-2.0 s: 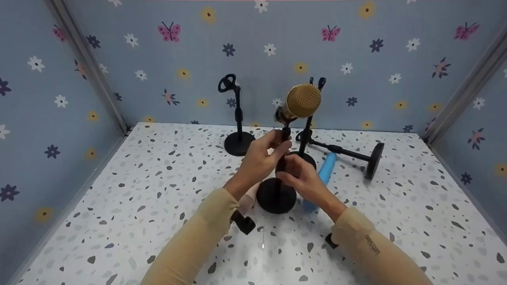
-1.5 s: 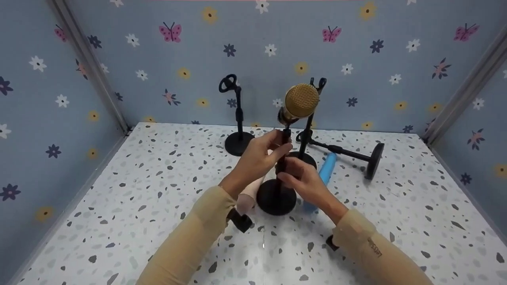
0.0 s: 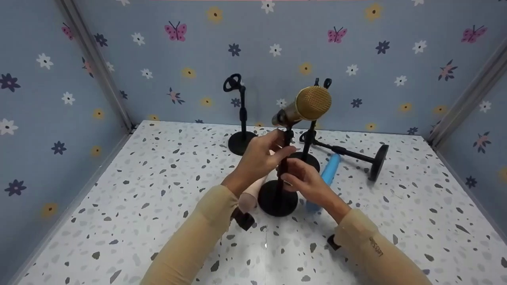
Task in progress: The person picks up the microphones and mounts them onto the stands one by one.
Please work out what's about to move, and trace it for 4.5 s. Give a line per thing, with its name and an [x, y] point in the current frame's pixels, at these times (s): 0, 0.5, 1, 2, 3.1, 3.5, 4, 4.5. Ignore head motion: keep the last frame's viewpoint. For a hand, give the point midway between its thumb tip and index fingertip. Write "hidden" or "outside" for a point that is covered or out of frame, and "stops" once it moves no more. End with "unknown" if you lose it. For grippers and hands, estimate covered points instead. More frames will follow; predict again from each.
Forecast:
black microphone stand: [281, 177] [282, 177] [281, 178] [283, 174] [281, 171] [281, 171] [281, 171] [280, 167]
left hand: [285, 144] [285, 145] [285, 146] [287, 144] [268, 199] [268, 199] [268, 200] [271, 194]
right hand: [275, 166] [274, 167] [273, 167] [272, 168] [278, 199] [278, 199] [278, 199] [277, 194]

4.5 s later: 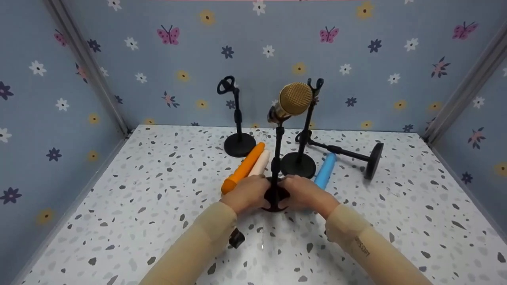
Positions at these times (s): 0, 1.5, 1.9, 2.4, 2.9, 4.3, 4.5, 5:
black microphone stand: [276, 168] [269, 150] stops
gold microphone: [292, 101] [281, 83] stops
pale pink microphone: [258, 167] [258, 167] [258, 167] [258, 167] [258, 167] [258, 167] [233, 174] [231, 173]
left hand: [267, 195] [262, 177] [262, 176] [261, 176] [261, 175] [217, 171] [212, 173] [206, 178]
right hand: [273, 195] [266, 177] [266, 176] [266, 175] [266, 172] [241, 172] [233, 172] [228, 171]

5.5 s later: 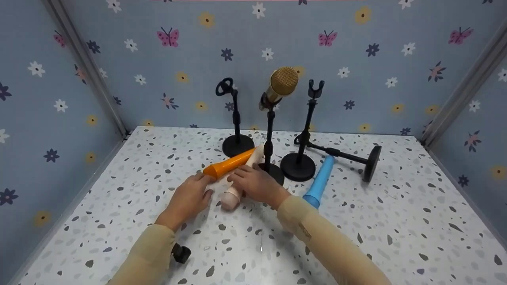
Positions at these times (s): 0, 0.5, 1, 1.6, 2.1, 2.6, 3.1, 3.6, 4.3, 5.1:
pale pink microphone: [241, 180] [241, 190] [243, 198] [253, 183] [276, 168] [303, 164] [334, 161] [353, 164] [369, 168] [369, 168]
left hand: [209, 182] [211, 183] [218, 187] [224, 192] [230, 192] [239, 195] [254, 199] [288, 179] [298, 147] [300, 142]
right hand: [229, 179] [229, 192] [234, 195] [243, 179] [261, 165] [290, 155] [323, 148] [341, 152] [356, 156] [355, 158]

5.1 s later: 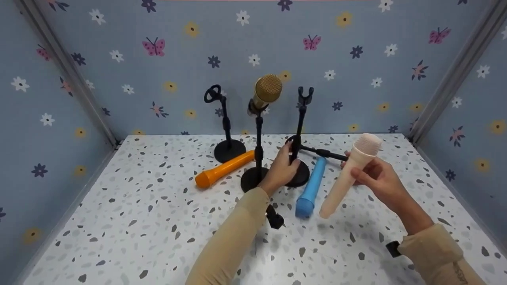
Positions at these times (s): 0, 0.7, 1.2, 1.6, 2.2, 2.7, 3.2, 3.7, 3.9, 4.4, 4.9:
pale pink microphone: [351, 173] [345, 174] [350, 171] [342, 169] [321, 171] [314, 175] [316, 176] [316, 172] [319, 168] [319, 157] [336, 126]
black microphone stand: [296, 144] [298, 154] [296, 163] [293, 174] [281, 184] [276, 187] [276, 187] [276, 189] [275, 189] [271, 191] [268, 196]
left hand: [290, 145] [296, 155] [296, 166] [292, 176] [284, 182] [281, 184] [280, 186] [280, 186] [279, 187] [280, 177] [283, 158]
right hand: [343, 159] [337, 161] [342, 159] [333, 158] [310, 165] [300, 173] [301, 176] [301, 173] [302, 169] [306, 164] [313, 133]

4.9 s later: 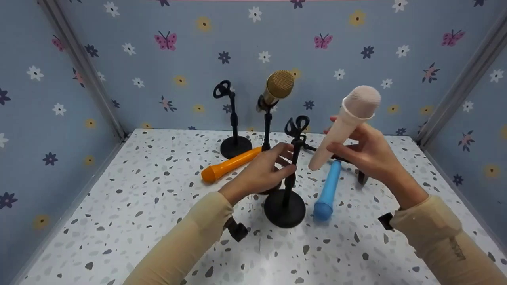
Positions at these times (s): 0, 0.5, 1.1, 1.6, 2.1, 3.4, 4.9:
pale pink microphone: [346, 124] [388, 99] [389, 84] [383, 83] [374, 87] [336, 94] [339, 90]
left hand: [291, 155] [296, 151] [299, 144] [299, 144] [299, 145] [301, 141] [300, 150]
right hand: [322, 131] [363, 97] [354, 84] [342, 82] [335, 84] [303, 99] [307, 95]

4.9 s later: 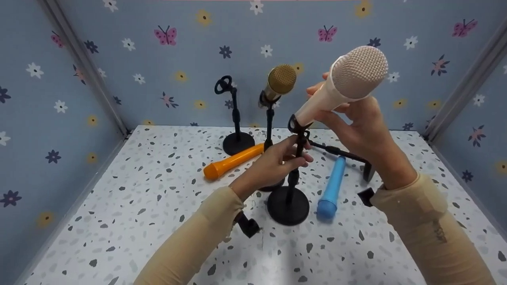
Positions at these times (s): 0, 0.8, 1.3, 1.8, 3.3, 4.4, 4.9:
pale pink microphone: [343, 85] [336, 89] [332, 93] [331, 93] [320, 108] [317, 107] [313, 111]
right hand: [310, 91] [307, 94] [304, 98] [302, 99] [300, 108] [296, 108] [295, 113]

